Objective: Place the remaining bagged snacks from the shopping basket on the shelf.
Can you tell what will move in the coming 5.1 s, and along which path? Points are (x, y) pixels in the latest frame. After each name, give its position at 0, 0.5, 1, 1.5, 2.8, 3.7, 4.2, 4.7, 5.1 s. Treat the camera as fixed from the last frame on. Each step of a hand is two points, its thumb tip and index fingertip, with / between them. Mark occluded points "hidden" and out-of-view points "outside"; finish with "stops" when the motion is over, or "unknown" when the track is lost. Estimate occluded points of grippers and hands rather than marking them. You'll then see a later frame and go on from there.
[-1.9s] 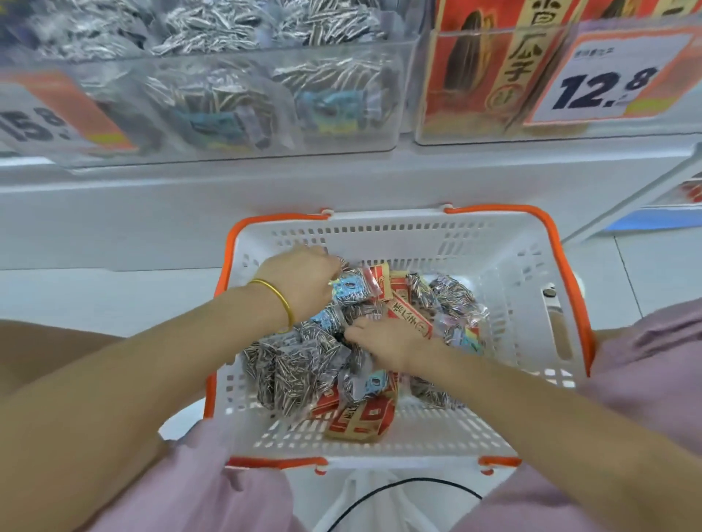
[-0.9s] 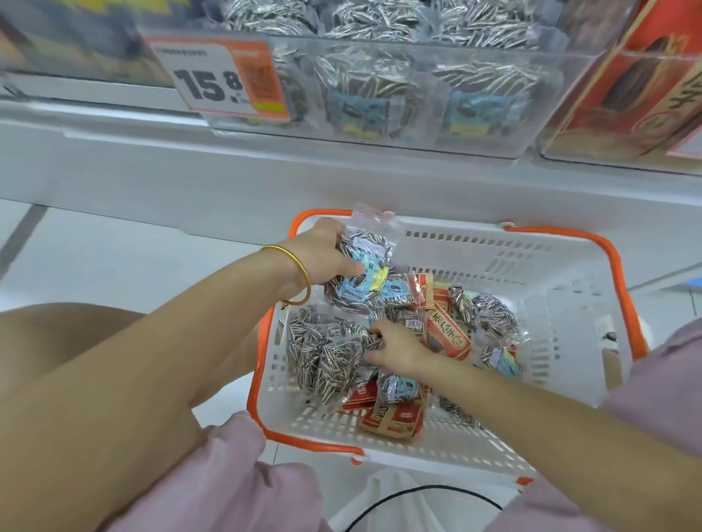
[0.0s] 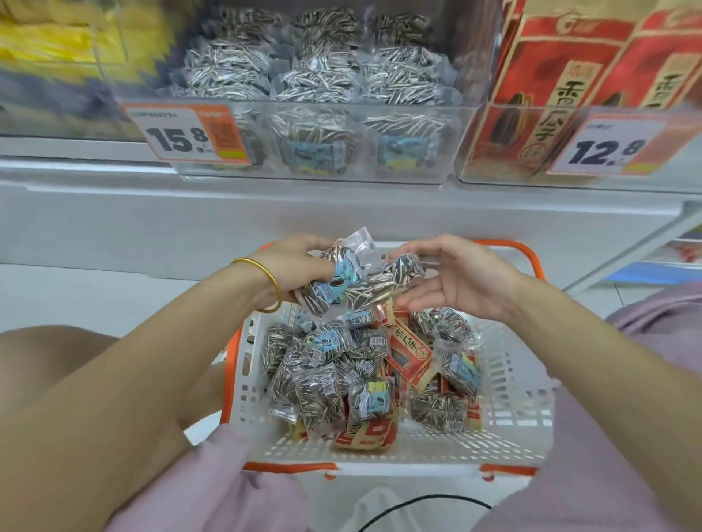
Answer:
clear sunflower seed packet with blue label: (332, 277) (343, 273) (356, 287) (335, 275) hidden hidden hidden hidden outside
clear sunflower seed packet with blue label: (384, 282) (430, 275) (421, 285) (387, 279) outside outside outside outside outside
left hand: (333, 276)/(344, 248) (339, 256)/(337, 237) (362, 239)/(361, 235) (395, 200)/(386, 211) outside outside stops
right hand: (414, 250)/(390, 257) (422, 238)/(437, 249) (417, 246)/(406, 261) (387, 208)/(364, 211) outside outside outside outside outside

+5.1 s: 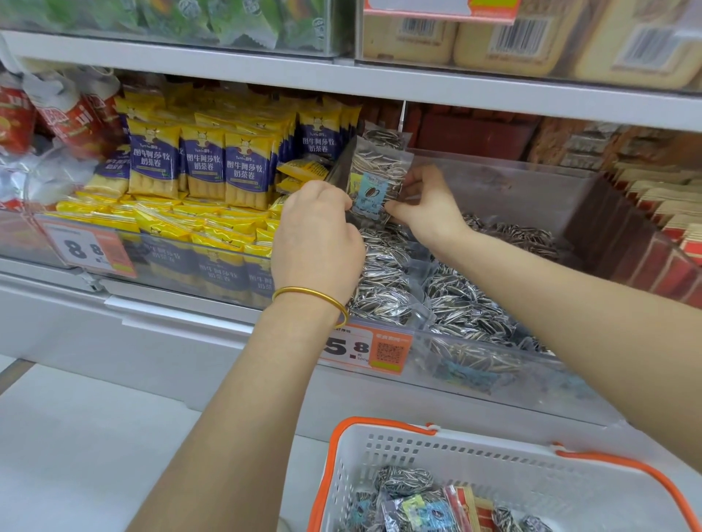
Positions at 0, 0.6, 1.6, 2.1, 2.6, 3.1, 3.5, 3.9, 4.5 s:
clear sunflower seed packet with blue label: (375, 183) (394, 185) (375, 178) (368, 177) (368, 177) (368, 177) (368, 177) (367, 176) (380, 185)
right hand: (386, 199)/(403, 179) (401, 212)/(408, 186) (398, 196)/(403, 163) (414, 168)/(416, 163) (396, 169)/(402, 146) (398, 176)/(399, 154) (408, 176)/(402, 164) (370, 183)/(393, 158) (383, 189)/(401, 170)

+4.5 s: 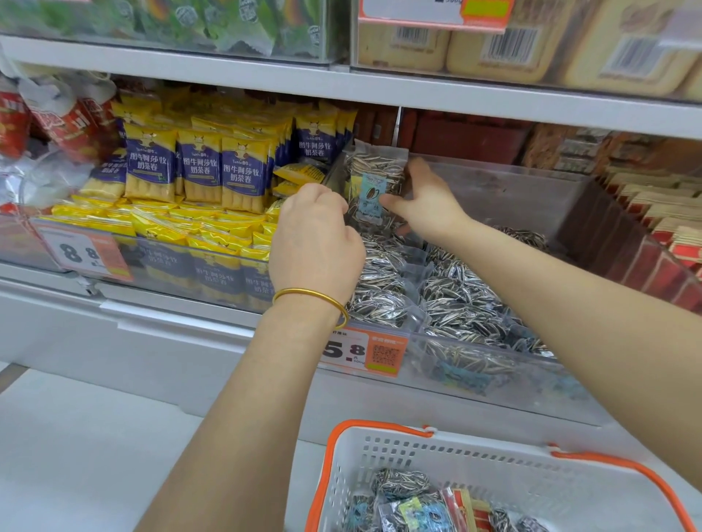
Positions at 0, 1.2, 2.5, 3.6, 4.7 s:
clear sunflower seed packet with blue label: (375, 189) (364, 183) hidden hidden (351, 180)
left hand: (330, 219)/(340, 199) (336, 216)/(344, 195) outside (485, 521)/(471, 501) (563, 511)/(492, 460)
right hand: (379, 192)/(397, 174) (368, 197)/(399, 173) outside/(512, 531) outside/(540, 523) outside

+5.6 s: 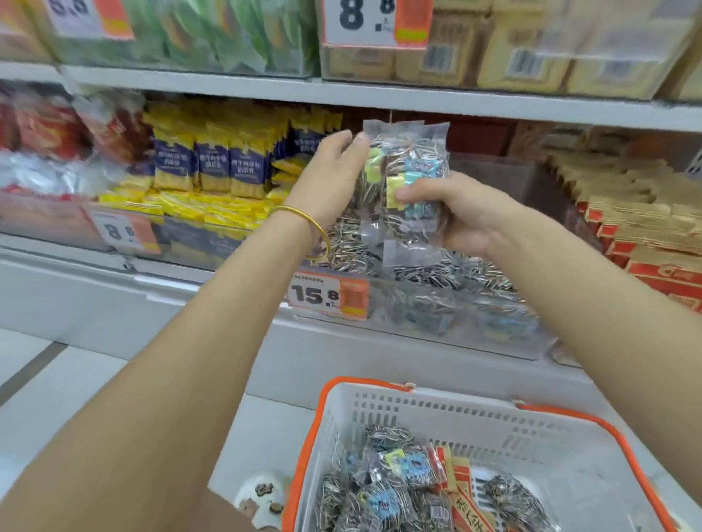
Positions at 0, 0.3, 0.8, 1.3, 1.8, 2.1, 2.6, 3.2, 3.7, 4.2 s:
clear sunflower seed packet with blue label: (340, 172) (340, 172) (340, 172) (343, 173) (340, 182) (344, 183) (345, 158) (318, 139) stops
clear sunflower seed packet with blue label: (378, 181) (350, 211) hidden hidden hidden hidden hidden hidden hidden hidden
clear sunflower seed packet with blue label: (416, 192) (376, 186) (355, 178) (369, 178) (377, 174) (388, 180) (372, 173) (355, 174) (340, 190) (335, 192)
left hand: (372, 138)/(358, 137) (298, 178)/(320, 160) (296, 182)/(320, 153) (336, 175)/(328, 130) (343, 181)/(329, 152) (349, 181)/(340, 153) (332, 172)/(335, 145) (298, 196)/(285, 171) (290, 212)/(292, 180) (294, 214)/(294, 182)
right hand: (391, 204)/(381, 183) (358, 201)/(366, 182) (342, 203)/(344, 181) (354, 196)/(358, 185) (365, 190)/(368, 174) (373, 196)/(388, 169) (356, 190)/(377, 161) (342, 183)/(363, 164) (326, 205)/(350, 188) (324, 214)/(358, 178)

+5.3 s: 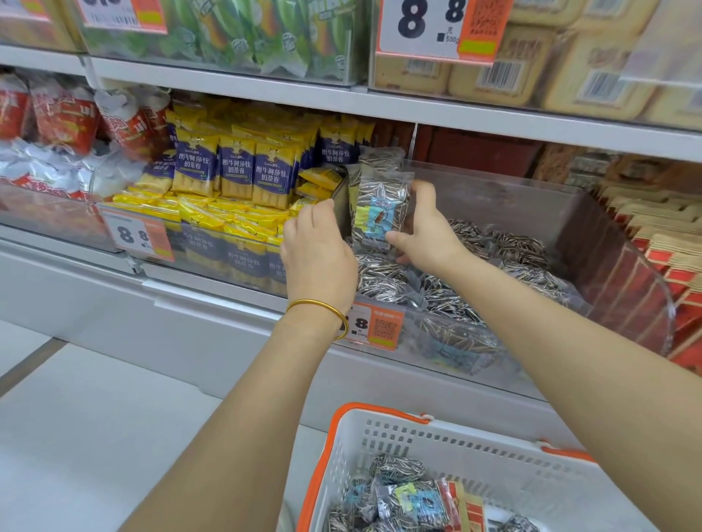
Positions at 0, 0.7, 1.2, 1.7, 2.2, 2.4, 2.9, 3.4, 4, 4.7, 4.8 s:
clear sunflower seed packet with blue label: hidden hidden hidden outside outside outside (493, 515) (445, 514) outside (511, 497) (529, 529)
clear sunflower seed packet with blue label: (417, 501) (417, 501) (417, 501) (417, 501) (417, 501) (417, 501) (418, 497) (419, 493) (477, 471) (486, 411) (494, 414)
left hand: (327, 235)/(324, 196) (327, 234)/(326, 197) (334, 235)/(324, 191) (436, 382)/(450, 355) (437, 508)/(447, 501) (446, 502)/(454, 497) outside/(454, 436) outside/(422, 469) (477, 526)/(449, 442) (470, 320)/(523, 378) (513, 360)/(527, 387)
right hand: (388, 230)/(406, 183) (375, 227)/(393, 177) (381, 238)/(412, 190) (500, 364)/(496, 346) outside/(547, 523) outside/(522, 522) (476, 482)/(449, 506) outside/(431, 481) (517, 493)/(501, 450) (565, 497)/(533, 391) (571, 490)/(517, 383)

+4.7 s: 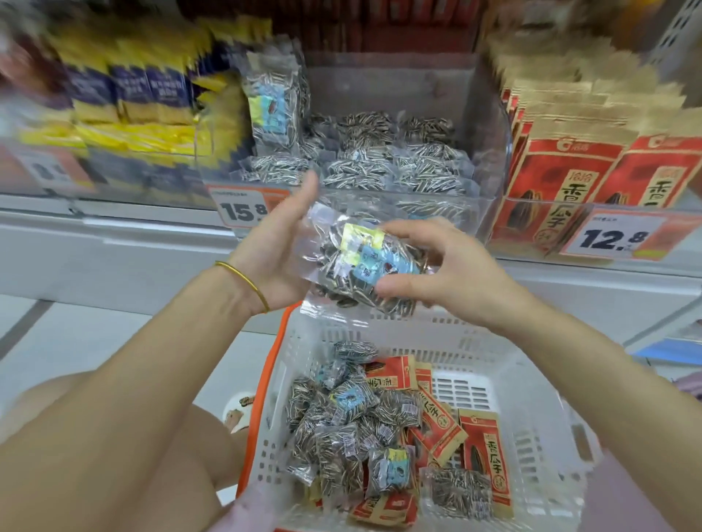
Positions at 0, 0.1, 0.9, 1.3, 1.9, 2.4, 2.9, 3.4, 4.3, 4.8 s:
clear sunflower seed packet with blue label: (338, 291) (335, 300) (283, 105) (281, 98) (278, 88) (276, 80) (276, 80) (276, 80) (269, 87) (264, 100)
clear sunflower seed packet with blue label: (367, 261) (368, 260) (337, 87) (290, 116) (277, 127) (288, 118) (269, 140) (257, 136) (251, 121) (249, 127)
left hand: (320, 174)/(370, 217) (335, 190)/(371, 222) (290, 67)/(273, 58) (245, 91)/(241, 36) (240, 114)/(242, 74) (217, 103)/(205, 57) (210, 160)/(216, 136) (223, 119)/(199, 79) (256, 122)/(215, 78) (241, 126)/(196, 60)
right hand: (378, 284)/(374, 223) (380, 277)/(357, 217) (295, 46)/(305, 70) (262, 108)/(265, 71) (263, 118)/(284, 95) (282, 108)/(281, 96) (261, 137)/(274, 117) (250, 148)/(266, 134) (278, 101)/(292, 75) (286, 130)/(284, 106)

